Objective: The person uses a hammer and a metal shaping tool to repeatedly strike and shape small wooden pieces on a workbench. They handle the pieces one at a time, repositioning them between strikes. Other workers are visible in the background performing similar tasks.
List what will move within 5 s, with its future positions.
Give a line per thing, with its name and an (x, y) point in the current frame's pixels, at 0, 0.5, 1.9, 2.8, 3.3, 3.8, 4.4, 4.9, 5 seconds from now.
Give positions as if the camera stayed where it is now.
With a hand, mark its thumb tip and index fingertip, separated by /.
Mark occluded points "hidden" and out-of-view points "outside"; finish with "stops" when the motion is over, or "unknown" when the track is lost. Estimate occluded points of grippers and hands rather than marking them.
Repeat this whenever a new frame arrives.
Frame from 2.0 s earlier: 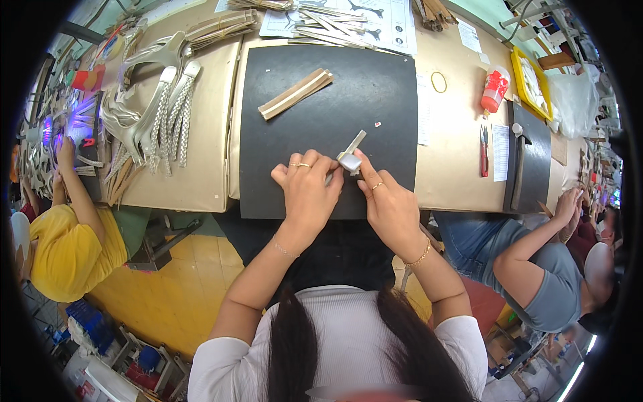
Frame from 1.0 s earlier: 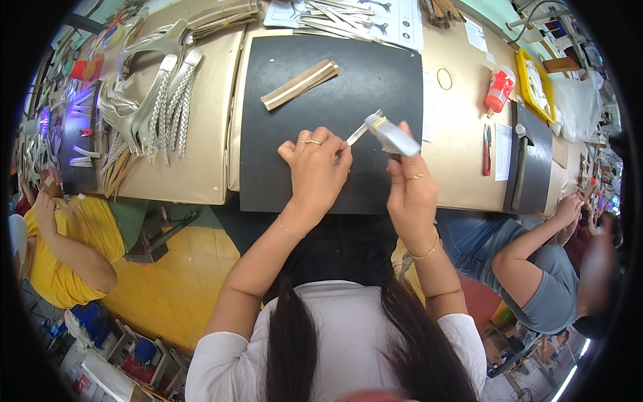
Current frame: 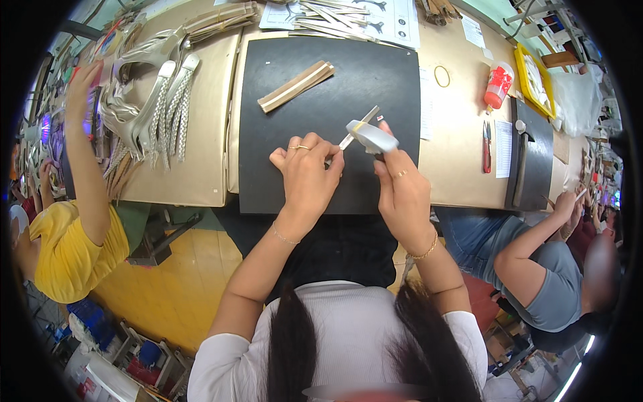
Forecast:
metal hammer with wooden handle: (374, 139) (364, 151) (351, 162) (367, 133) (360, 127) (343, 140) (323, 149) (396, 115) (407, 117)
narrow cream folded strip: (351, 137) (351, 135) (345, 137) (344, 133) (344, 133) (342, 130) (338, 125) (338, 111) (340, 109)
left hand: (338, 154)/(335, 153) (332, 162)/(329, 161) (326, 172)/(321, 169) (326, 174)/(326, 152) (326, 180)/(327, 155) (326, 190)/(327, 165) (326, 192)/(318, 168) (330, 143)/(325, 127) (330, 133)/(326, 123)
right hand: (369, 164)/(373, 125) (362, 173)/(363, 133) (351, 183)/(347, 143) (366, 159)/(371, 112) (371, 149)/(366, 114) (351, 163)/(346, 125) (339, 171)/(326, 134) (398, 138)/(401, 113) (408, 137)/(412, 117)

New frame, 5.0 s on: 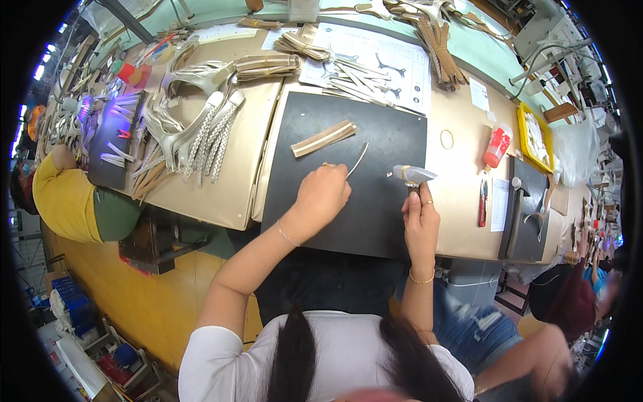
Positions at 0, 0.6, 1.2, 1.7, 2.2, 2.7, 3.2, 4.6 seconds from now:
metal hammer with wooden handle: (413, 175) (403, 183) (400, 184) (397, 184) (384, 181) (370, 168) (333, 155) (380, 189)
narrow cream and tan folded strip: hidden hidden hidden hidden hidden hidden (291, 181) (347, 201)
flat tan strip with white center line: hidden hidden (335, 164) (322, 160) (329, 155) (326, 155) (312, 153) (323, 155)
left hand: (346, 182)/(343, 173) (335, 136)/(329, 127) (341, 161)/(336, 155) (331, 161)/(338, 151) (325, 154)/(327, 150) (315, 168)/(317, 162) (287, 184)/(288, 177) (345, 200)/(351, 192)
right hand: (411, 192)/(417, 175) (405, 198)/(408, 180) (402, 201)/(406, 185) (400, 200)/(406, 184) (386, 199)/(393, 177) (370, 190)/(376, 165) (337, 181)/(339, 152) (381, 207)/(388, 185)

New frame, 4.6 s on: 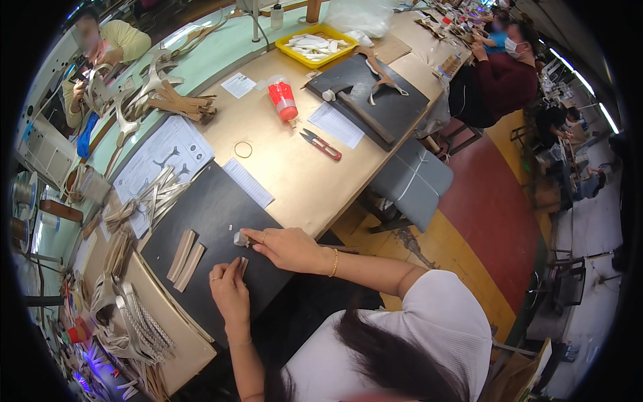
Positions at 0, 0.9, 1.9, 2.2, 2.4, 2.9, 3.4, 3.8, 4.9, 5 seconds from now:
metal hammer with wooden handle: (242, 239) (256, 238) (245, 250) (242, 250) (242, 248) (244, 251) (254, 252) stops
left hand: (239, 269)/(237, 260) (242, 269)/(241, 260) (249, 270)/(247, 259) (249, 270)/(246, 259) (249, 270)/(247, 259) (254, 266)/(245, 260) (249, 262)/(246, 262) stops
right hand: (257, 247)/(245, 230) (273, 245)/(257, 226) (263, 256)/(242, 239) (261, 256)/(240, 238) (260, 254)/(240, 237) (262, 256)/(241, 240) (272, 258)/(249, 241) stops

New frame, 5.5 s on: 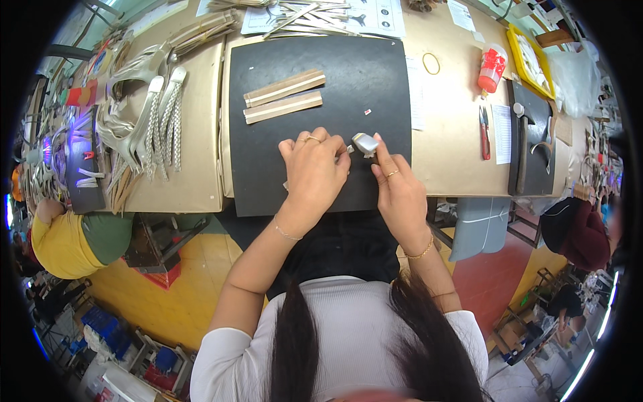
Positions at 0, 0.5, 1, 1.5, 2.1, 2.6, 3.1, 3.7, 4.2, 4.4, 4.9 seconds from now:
metal hammer with wooden handle: (366, 145) (359, 150) (365, 147) (356, 152) (365, 139) (358, 139) (350, 144) (358, 144) (344, 149) (346, 148) (335, 157)
narrow cream and tan folded strip: (339, 158) (338, 159) (331, 161) (328, 166) (328, 164) (332, 156) (328, 160) (323, 168) stops
left hand: (342, 154)/(340, 154) (344, 157)/(340, 155) (339, 159)/(334, 158) (336, 164)/(332, 160) (335, 161)/(330, 160) (341, 151)/(337, 148) (336, 153)/(332, 153) (332, 161)/(328, 159) (329, 162)/(325, 158) (326, 164)/(322, 160) (325, 163)/(321, 163)
right hand: (374, 168)/(376, 134) (369, 172)/(370, 137) (367, 172)/(368, 136) (366, 176)/(362, 142) (373, 165)/(373, 127) (368, 161)/(365, 128) (363, 167)/(356, 131) (365, 171)/(363, 135) (357, 173)/(351, 139) (359, 172)/(353, 138) (351, 173)/(344, 135)

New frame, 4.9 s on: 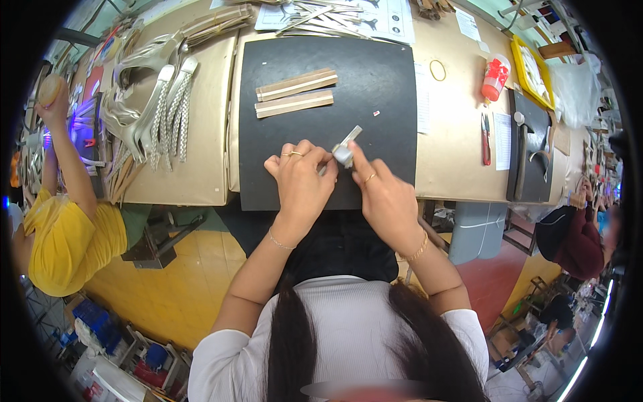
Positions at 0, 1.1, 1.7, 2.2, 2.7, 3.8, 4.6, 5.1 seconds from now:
metal hammer with wooden handle: (344, 155) (357, 137) (357, 144) (366, 126) (356, 130) (355, 135) (347, 143) (337, 155)
narrow cream and tan folded strip: (327, 165) (340, 149) (339, 146) (341, 143) (341, 143) (340, 145) (340, 146) (344, 141)
left hand: (331, 161)/(327, 161) (343, 152)/(338, 146) (334, 153)/(330, 153) (335, 153)/(330, 155) (335, 153)/(331, 155) (329, 158)/(326, 157) (324, 162)/(321, 160) (323, 162)/(321, 163)
right hand: (358, 172)/(354, 133) (367, 159)/(364, 126) (364, 164)/(363, 124) (370, 158)/(370, 119) (368, 155)/(362, 116) (362, 164)/(360, 125) (358, 170)/(354, 132) (351, 177)/(343, 141)

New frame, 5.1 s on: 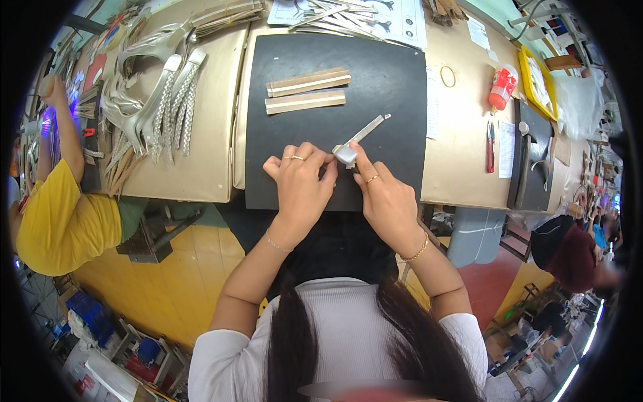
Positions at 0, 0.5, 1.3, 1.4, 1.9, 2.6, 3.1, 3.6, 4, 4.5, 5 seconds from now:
metal hammer with wooden handle: (346, 156) (348, 151) (351, 152) (342, 164) (336, 162) (329, 165) (355, 147) (369, 136) (390, 113) (415, 121) (406, 123)
narrow cream and tan folded strip: (353, 142) (356, 140) (350, 142) (349, 143) (348, 144) (345, 145) (348, 142) (351, 140) (358, 134) (357, 116) hidden
left hand: (331, 162)/(328, 163) (329, 166)/(326, 166) (324, 172)/(321, 170) (324, 172)/(321, 170) (321, 174)/(318, 171) (318, 182)/(316, 177) (328, 180)/(328, 165) (330, 168)/(335, 156) (331, 165)/(334, 158) (339, 139)/(335, 134) (320, 58)/(311, 52)
right hand: (358, 179)/(353, 142) (361, 178)/(355, 136) (358, 179)/(355, 141) (354, 183)/(351, 144) (349, 186)/(345, 146) (346, 188)/(335, 152) (363, 173)/(358, 133) (380, 154)/(380, 115) (396, 138)/(400, 101) (416, 138)/(417, 120) (410, 141)/(410, 124)

